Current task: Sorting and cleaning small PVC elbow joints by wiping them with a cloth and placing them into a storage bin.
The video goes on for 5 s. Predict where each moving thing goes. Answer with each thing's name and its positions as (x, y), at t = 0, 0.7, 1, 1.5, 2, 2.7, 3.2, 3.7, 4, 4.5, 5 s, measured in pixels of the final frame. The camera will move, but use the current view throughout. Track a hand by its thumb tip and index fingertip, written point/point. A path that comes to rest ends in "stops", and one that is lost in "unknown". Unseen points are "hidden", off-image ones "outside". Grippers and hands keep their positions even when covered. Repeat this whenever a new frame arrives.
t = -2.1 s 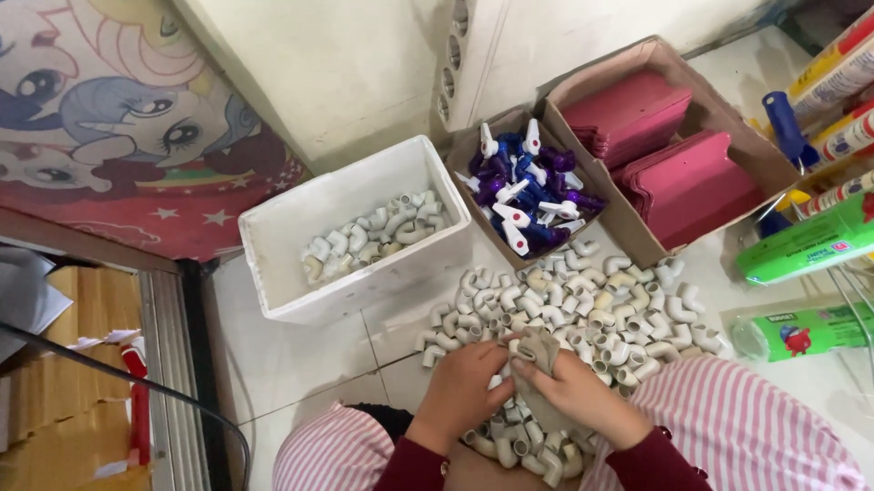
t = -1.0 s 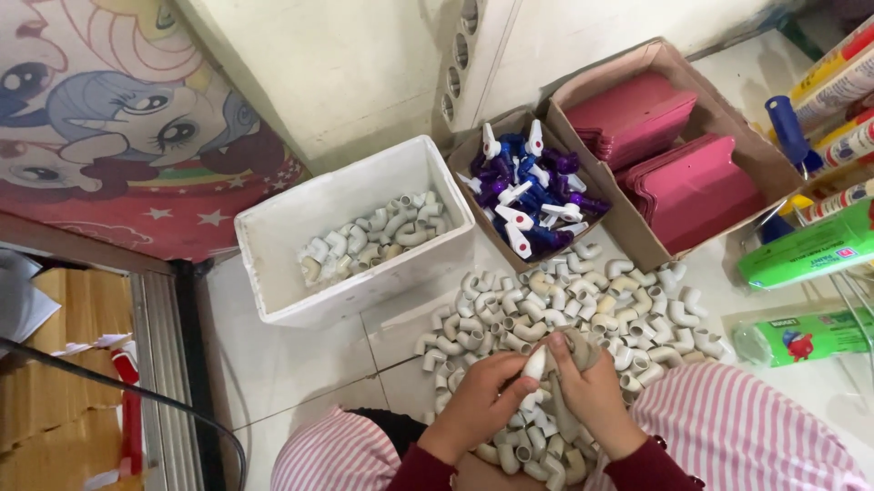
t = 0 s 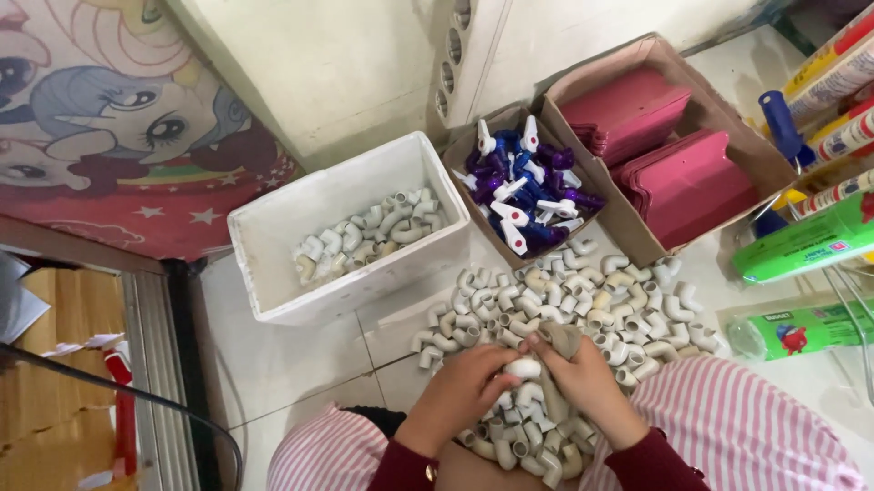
grey-brown wiping cloth: (557, 349) (570, 351) (546, 371) (571, 354) (558, 360) (534, 357) (594, 339) (630, 332) (621, 335) (549, 346) (541, 338)
white PVC elbow joint: (523, 368) (513, 349) (511, 366) (532, 364) (524, 371) (514, 370) (417, 283) hidden hidden hidden hidden
white PVC elbow joint: hidden hidden hidden hidden hidden hidden hidden hidden (466, 324) (515, 352) (504, 330)
left hand: (522, 377)/(524, 359) (504, 349)/(529, 375) (510, 356)/(523, 384) (531, 378)/(541, 391) (529, 379)/(510, 392) (526, 399)/(512, 381) (434, 292)/(412, 279) (468, 341)/(473, 316) (475, 342)/(463, 331) (523, 351)/(514, 347) (512, 335)/(499, 344)
right hand: (531, 335)/(520, 352) (550, 338)/(533, 325) (517, 362)/(509, 366) (559, 313)/(541, 334) (528, 356)/(545, 379) (523, 365)/(523, 370) (636, 298)/(617, 290) (661, 300)/(654, 291) (646, 299)/(633, 290) (535, 339)/(525, 324) (525, 324)/(520, 317)

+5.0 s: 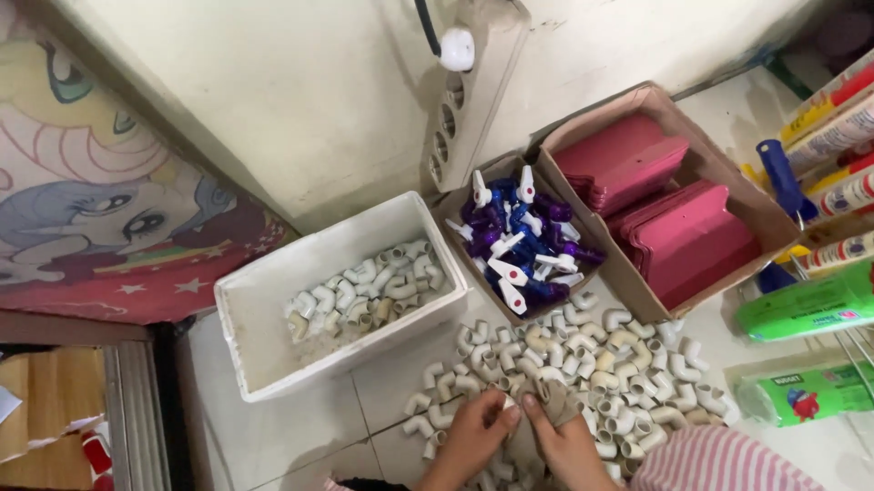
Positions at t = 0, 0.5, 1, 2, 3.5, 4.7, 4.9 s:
grey-brown wiping cloth: (546, 412) (549, 411) (546, 404) (558, 431) (553, 428) (563, 424) (572, 446)
white PVC elbow joint: (507, 404) (506, 405) (505, 406) (509, 424) (510, 417) (535, 451) (536, 439)
left hand: (516, 410)/(502, 420) (516, 401)/(492, 423) (500, 390)/(496, 414) (497, 422)/(518, 441) (482, 437)/(507, 388) (543, 468)/(536, 433) (537, 453)/(535, 430)
right hand: (529, 398)/(524, 386) (522, 414)/(527, 403) (525, 396)/(531, 377) (535, 407)/(534, 426) (522, 419)/(516, 399) (540, 411)/(540, 430) (557, 392)/(538, 415)

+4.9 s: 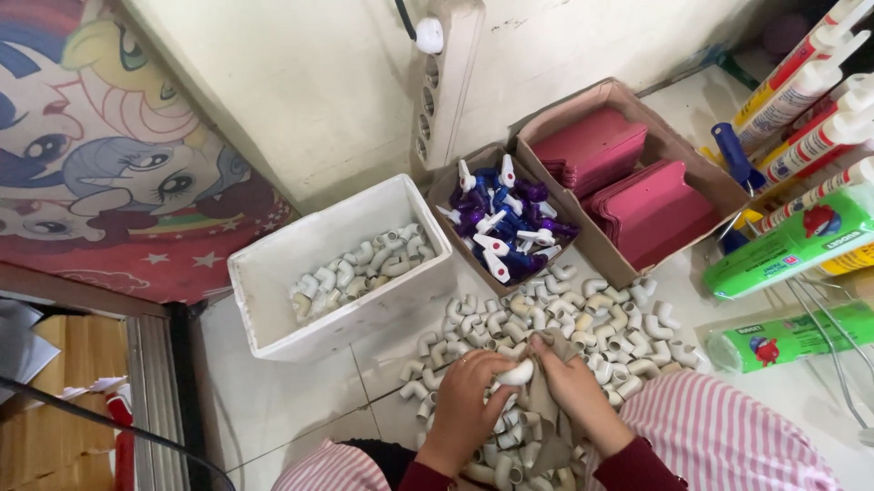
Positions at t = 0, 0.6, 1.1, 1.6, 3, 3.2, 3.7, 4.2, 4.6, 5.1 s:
grey-brown wiping cloth: (549, 382) (540, 366) (535, 358) (532, 364) (540, 377) (537, 381) (543, 368) (537, 365) (544, 363) (548, 410)
white PVC elbow joint: hidden hidden hidden (477, 347) (501, 362) (510, 364) (503, 350) (506, 376) (513, 376) (523, 378)
left hand: (516, 384)/(514, 366) (499, 370)/(502, 359) (432, 356)/(449, 335) (479, 353)/(474, 337) (497, 360)/(510, 342) (501, 361)/(516, 346) (507, 363)/(510, 334) (505, 368)/(510, 400) (519, 387)/(517, 373) (519, 375)/(521, 361)
right hand: (534, 334)/(519, 360) (527, 332)/(525, 341) (520, 351)/(507, 341) (512, 357)/(495, 338) (529, 345)/(519, 352) (532, 343)/(524, 350) (515, 361)/(514, 369) (511, 361)/(515, 372) (524, 359)/(521, 365) (519, 358)/(519, 375)

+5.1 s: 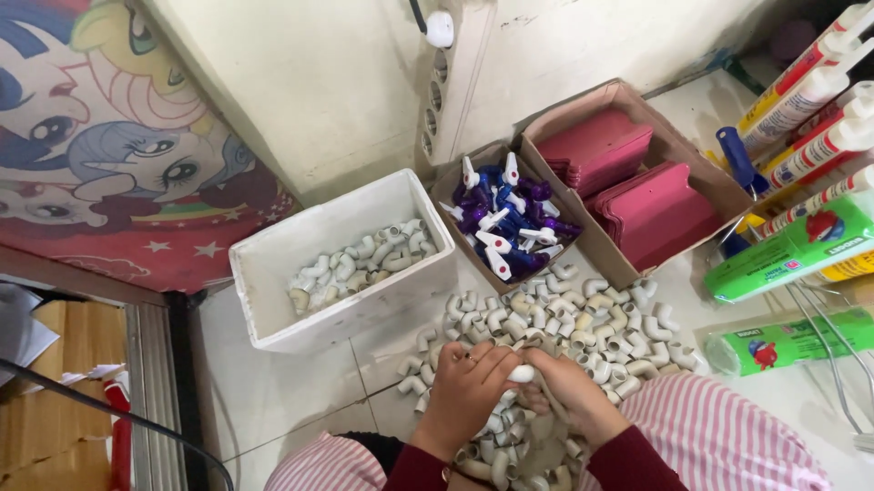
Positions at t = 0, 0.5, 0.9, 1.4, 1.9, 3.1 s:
grey-brown wiping cloth: (544, 406) (603, 340) (637, 309) (606, 329) (564, 385) (519, 335)
white PVC elbow joint: hidden hidden hidden hidden (517, 389) (497, 346)
left hand: (516, 371)/(518, 357) (394, 307)/(352, 275) (509, 364)/(515, 331) (496, 361)/(501, 346) (525, 393)/(529, 384) (499, 349)/(490, 369)
right hand: (516, 355)/(516, 372) (582, 334)/(581, 348) (612, 307)/(653, 281) (578, 336)/(587, 333) (538, 350)/(532, 365) (498, 335)/(498, 354)

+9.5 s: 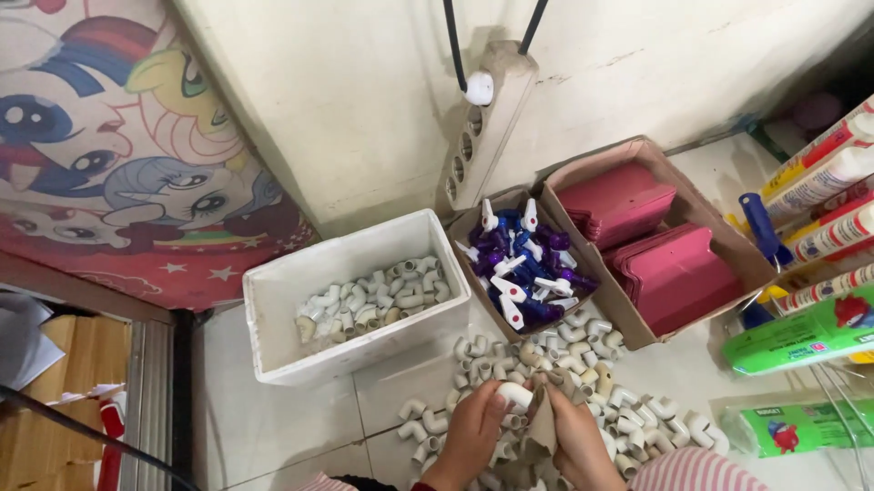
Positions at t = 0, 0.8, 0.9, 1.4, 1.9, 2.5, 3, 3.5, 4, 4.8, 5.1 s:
grey-brown wiping cloth: (546, 409) (543, 407) (556, 403) (547, 413) (539, 420) (540, 405) (536, 413) (530, 423) (519, 422) (530, 420) (530, 426)
white PVC elbow joint: (515, 396) (504, 403) (505, 404) (524, 414) (519, 393) (332, 303) hidden hidden hidden hidden hidden
white PVC elbow joint: hidden hidden hidden hidden hidden hidden hidden (483, 406) (495, 403) (497, 403) (506, 409)
left hand: (503, 394)/(513, 398) (496, 384)/(515, 409) (492, 382)/(512, 402) (523, 407)/(521, 437) (504, 393)/(500, 433) (401, 337)/(367, 310) (422, 436)/(402, 439) (488, 400)/(464, 431) (498, 403)/(478, 430) (496, 396)/(508, 403) (506, 401)/(483, 427)
right hand: (541, 375)/(526, 381) (520, 393)/(529, 420) (537, 378)/(519, 388) (536, 376)/(525, 389) (508, 401)/(525, 397) (516, 392)/(511, 401) (516, 397)/(516, 393) (524, 419)/(500, 408) (506, 419)/(497, 401) (517, 404)/(509, 371) (497, 438)/(512, 433)

